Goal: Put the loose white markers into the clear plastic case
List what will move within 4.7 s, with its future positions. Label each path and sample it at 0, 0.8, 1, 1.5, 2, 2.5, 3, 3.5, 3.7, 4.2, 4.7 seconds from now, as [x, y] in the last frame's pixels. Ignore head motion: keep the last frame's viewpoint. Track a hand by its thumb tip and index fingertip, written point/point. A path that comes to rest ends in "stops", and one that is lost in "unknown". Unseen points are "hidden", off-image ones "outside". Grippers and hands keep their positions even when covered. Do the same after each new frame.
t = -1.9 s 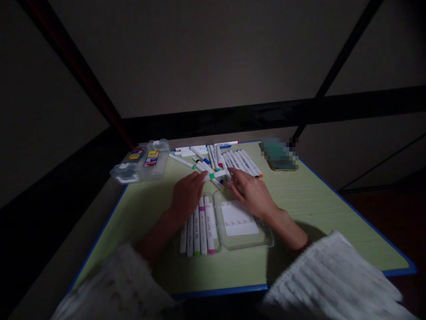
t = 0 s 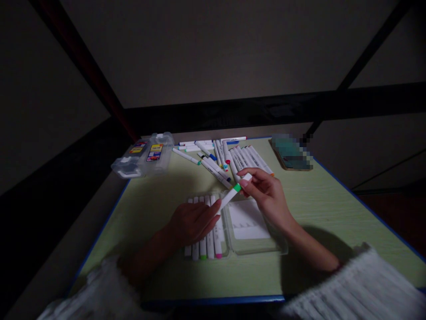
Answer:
white marker with green band: [232, 194] [232, 190] [232, 190] [236, 196] [235, 197] [238, 201] [229, 214] [226, 222] stops
left hand: [216, 216]/[223, 204] [212, 209]/[218, 195] [211, 211]/[219, 198] [215, 221]/[225, 211] [218, 226]/[224, 219] [221, 231]/[226, 223] [222, 230]/[227, 225] [222, 229]/[225, 225] [223, 228]/[224, 225] [222, 226]/[221, 226] [221, 227]/[220, 226]
right hand: [239, 180]/[237, 177] [242, 176]/[245, 179] [242, 176]/[244, 178] [242, 178]/[243, 180] [241, 178]/[245, 174] [246, 172]/[248, 174] [228, 190]/[229, 188] [223, 197]/[222, 196] [224, 199]/[222, 197] [223, 203]/[218, 198] [221, 203]/[215, 197]

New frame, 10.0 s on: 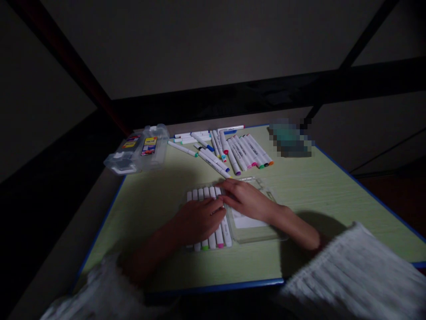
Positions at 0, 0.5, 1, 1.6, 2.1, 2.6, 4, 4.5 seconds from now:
left hand: [220, 218]/[221, 215] [215, 209]/[217, 206] [216, 209]/[219, 206] stops

